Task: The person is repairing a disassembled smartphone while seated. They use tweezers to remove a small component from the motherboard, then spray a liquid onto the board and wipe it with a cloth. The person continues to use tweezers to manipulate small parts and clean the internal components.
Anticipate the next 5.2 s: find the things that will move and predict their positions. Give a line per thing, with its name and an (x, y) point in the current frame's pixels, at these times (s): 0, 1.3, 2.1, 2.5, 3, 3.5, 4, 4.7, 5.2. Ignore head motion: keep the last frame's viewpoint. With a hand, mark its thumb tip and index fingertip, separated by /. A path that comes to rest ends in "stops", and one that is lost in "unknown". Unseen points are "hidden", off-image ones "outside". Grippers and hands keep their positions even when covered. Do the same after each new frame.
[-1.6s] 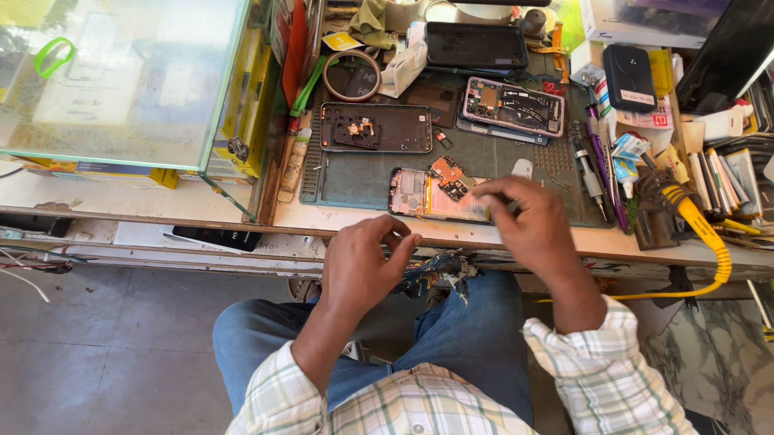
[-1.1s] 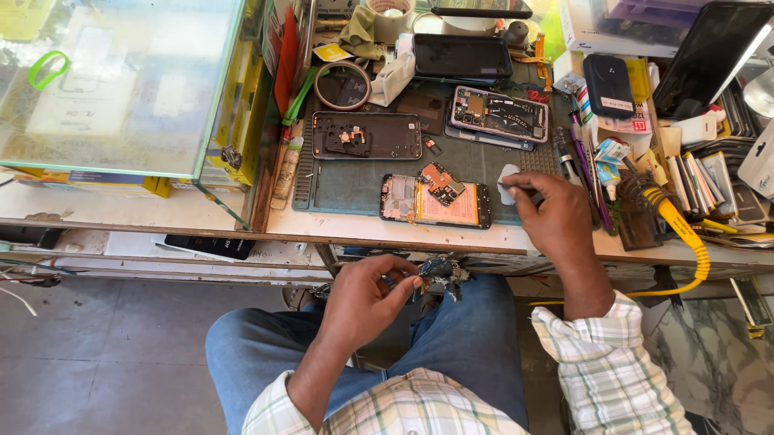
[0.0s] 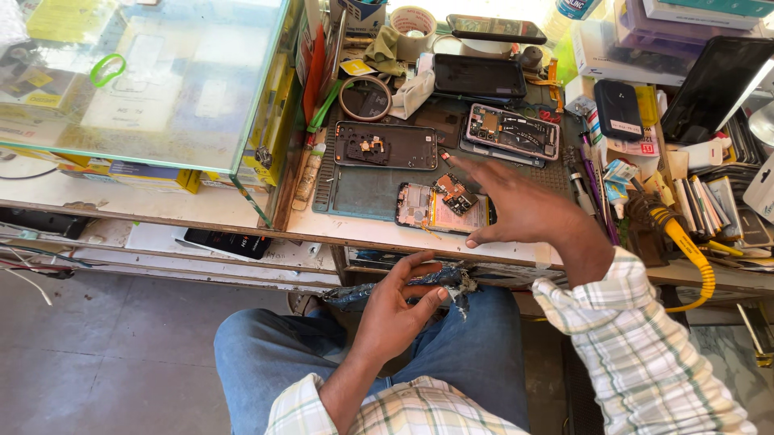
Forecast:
opened phone chassis with yellow-edged battery: (445, 210) (426, 310) (428, 323) (427, 329) (429, 328) (428, 331) (424, 334) (428, 343) (427, 328)
small motherboard with copper shield: (455, 195) (451, 310) (440, 333) (435, 341) (445, 314) (437, 323) (429, 342) (434, 353) (435, 341)
left hand: (444, 293)/(431, 253) (426, 315)/(428, 277) (407, 314)/(420, 286) (403, 313)/(423, 292) (392, 307)/(421, 294) (394, 305)/(426, 296) (413, 319)/(426, 298) (422, 328)/(432, 305) (423, 320)/(428, 287)
right hand: (474, 248)/(448, 152) (454, 351)/(466, 274) (464, 357)/(464, 292) (461, 359)/(450, 316) (465, 345)/(467, 300) (457, 354)/(460, 307) (450, 376)/(449, 324) (567, 258)/(575, 244) (749, 156)/outside

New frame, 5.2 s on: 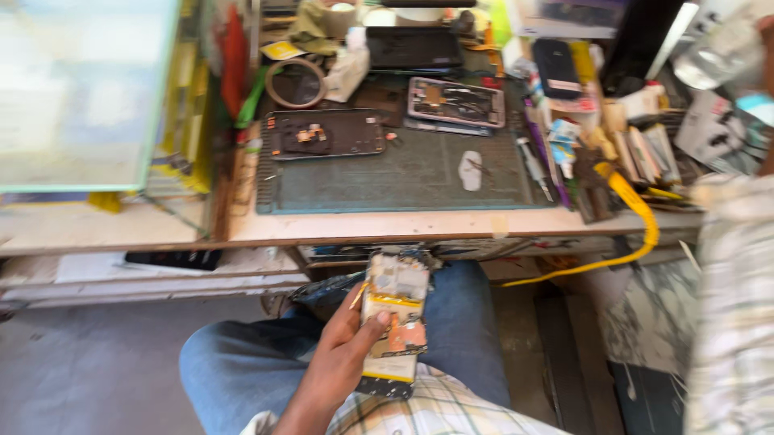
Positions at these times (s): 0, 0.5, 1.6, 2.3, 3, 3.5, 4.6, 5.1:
opened phone chassis with yellow-edged battery: (392, 323) (397, 321) (385, 311) (385, 315) (389, 316) (395, 317) (389, 293) (389, 319)
small motherboard with copper shield: (400, 335) (405, 334) (395, 328) (394, 333) (398, 332) (404, 331) (397, 302) (399, 325)
clear spray bottle with white nozzle: (716, 54) hidden (487, 337) (471, 324) (471, 328) (510, 285) outside outside
left hand: (387, 315)/(390, 279) (392, 309)/(398, 275) (383, 304)/(382, 272) (385, 308)/(375, 271) (390, 308)/(380, 273) (391, 305)/(384, 271) (381, 281)/(383, 253) (385, 303)/(387, 277)
right hand: (688, 112)/(716, 97) (646, 149)/(701, 109) (503, 325)/(460, 222) (438, 337)/(431, 256) (435, 335)/(415, 261) (499, 286)/(512, 217) (734, 125)/(744, 109) (568, 160)/(567, 147)

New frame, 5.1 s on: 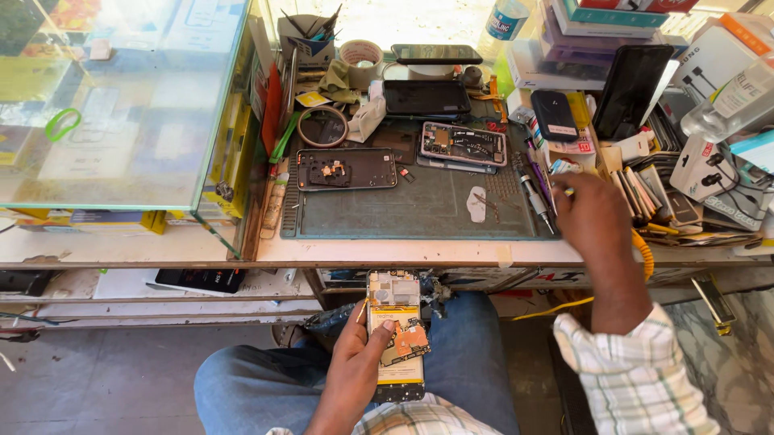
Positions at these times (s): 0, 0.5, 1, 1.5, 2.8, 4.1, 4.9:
opened phone chassis with yellow-edged battery: (395, 336) (398, 348) (402, 360) (407, 370) (416, 369) (411, 364) (398, 364)
small motherboard with copper shield: (404, 342) (406, 354) (410, 367) (415, 378) (424, 378) (418, 372) (406, 370)
left hand: (391, 320)/(393, 297) (393, 333)/(395, 312) (396, 344)/(398, 317) (404, 354)/(407, 329) (413, 355)/(416, 330) (405, 349)/(408, 326) (394, 351)/(394, 323)
right hand: (556, 190)/(554, 178) (559, 194)/(556, 188) (542, 189)/(544, 184) (512, 213)/(512, 204) (538, 204)/(540, 197) (579, 153)/(583, 145) (468, 200)/(473, 192)

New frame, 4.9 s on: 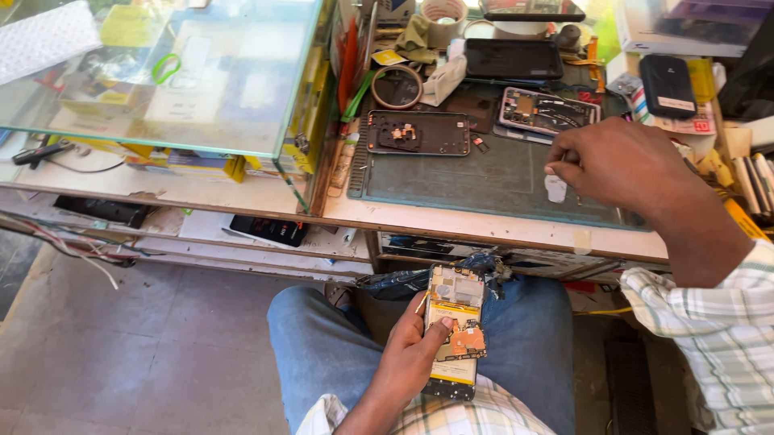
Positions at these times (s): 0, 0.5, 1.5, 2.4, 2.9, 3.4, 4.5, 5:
opened phone chassis with yellow-edged battery: (452, 334) (455, 331) (458, 334) (457, 331) (467, 346) (468, 348) stops
small motherboard with copper shield: (460, 341) (463, 340) (466, 343) (464, 340) (470, 359) (472, 361) stops
silver metal tweezers: hidden hidden hidden (691, 102) (576, 260) (667, 177) (656, 224) (657, 178)
left hand: (450, 320)/(451, 292) (452, 318)/(454, 293) (456, 319)/(461, 296) (453, 316)/(458, 296) (464, 336)/(469, 314) (466, 335)/(473, 314) (470, 333)/(472, 311) (473, 335)/(473, 311)
right hand: (551, 172)/(557, 164) (518, 187)/(527, 178) (662, 175)/(660, 162) (685, 145)/(696, 112) (566, 273)/(559, 260) (640, 165)/(669, 189) (650, 235)/(668, 226) (657, 212)/(672, 179)

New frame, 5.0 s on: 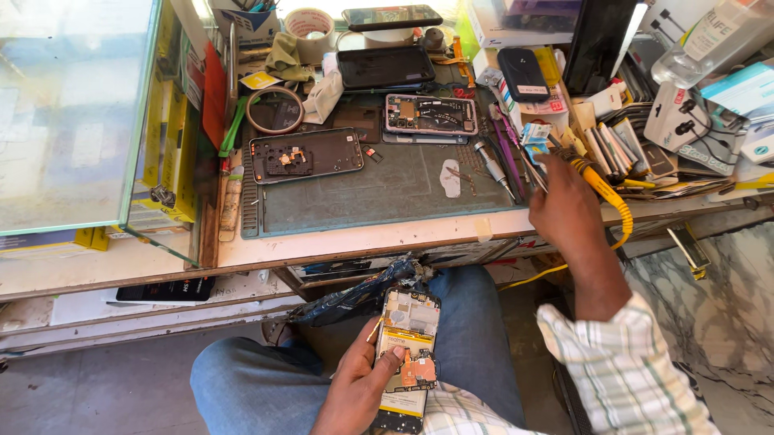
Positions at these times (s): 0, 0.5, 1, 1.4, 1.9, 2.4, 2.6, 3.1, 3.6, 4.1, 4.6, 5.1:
opened phone chassis with yellow-edged battery: (406, 360) (403, 360) (400, 361) (399, 364) (398, 364) (396, 365) (392, 357) (381, 253) (376, 210) (378, 208) stops
small motherboard with copper shield: (411, 371) (406, 370) (401, 374) (399, 381) (397, 382) (394, 382) (390, 373) (386, 268) (375, 220) (376, 215) (380, 211) (383, 202)
silver metal tweezers: (527, 161) (509, 157) (509, 157) (509, 157) (509, 157) (509, 157) (509, 157) hidden hidden hidden hidden hidden
thin metal-handled brush: hidden hidden hidden hidden hidden (561, 120) (557, 170) (530, 206) (515, 223) (513, 220) (494, 208) (476, 205)
left hand: (401, 346)/(400, 320) (399, 346)/(401, 321) (395, 349)/(397, 321) (395, 351)/(398, 324) (394, 352)/(395, 322) (390, 354)/(395, 328) (386, 345)/(392, 318) (383, 248)/(383, 220) (376, 206)/(373, 178) (377, 204)/(371, 172) (377, 199)/(371, 172) (368, 240)/(358, 164)
right hand: (537, 189)/(541, 158) (544, 170)/(539, 165) (538, 165)/(545, 161) (525, 163)/(544, 155) (520, 164)/(542, 160) (555, 136)/(564, 134) (548, 172)/(543, 172) (519, 211)/(512, 209) (504, 225)/(499, 224) (494, 226)/(489, 222) (485, 212)/(477, 200) (490, 215)/(470, 184)

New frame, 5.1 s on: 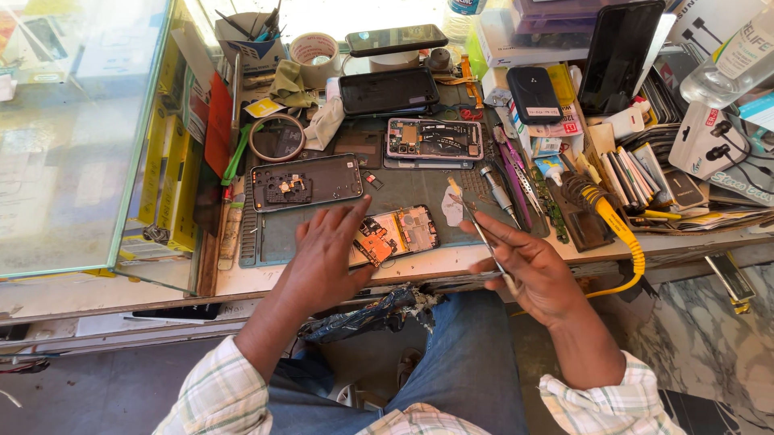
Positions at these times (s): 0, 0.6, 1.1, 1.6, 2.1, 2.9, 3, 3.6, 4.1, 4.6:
thin metal-handled brush: (485, 239) (467, 227) (467, 229) (460, 222) (459, 220) (454, 214) (454, 213) (455, 215) (454, 218) (453, 222)
left hand: (371, 273)/(362, 195) (382, 228)/(386, 191) (392, 212)/(395, 213) stops
right hand: (499, 251)/(480, 215) (479, 238)/(466, 222) (473, 237)/(462, 224) (468, 230)/(456, 219) (465, 228)/(455, 218) (472, 218)/(456, 211) (471, 218)/(455, 210) (469, 218)/(454, 214) (475, 224)/(456, 218) (468, 229)/(453, 219)

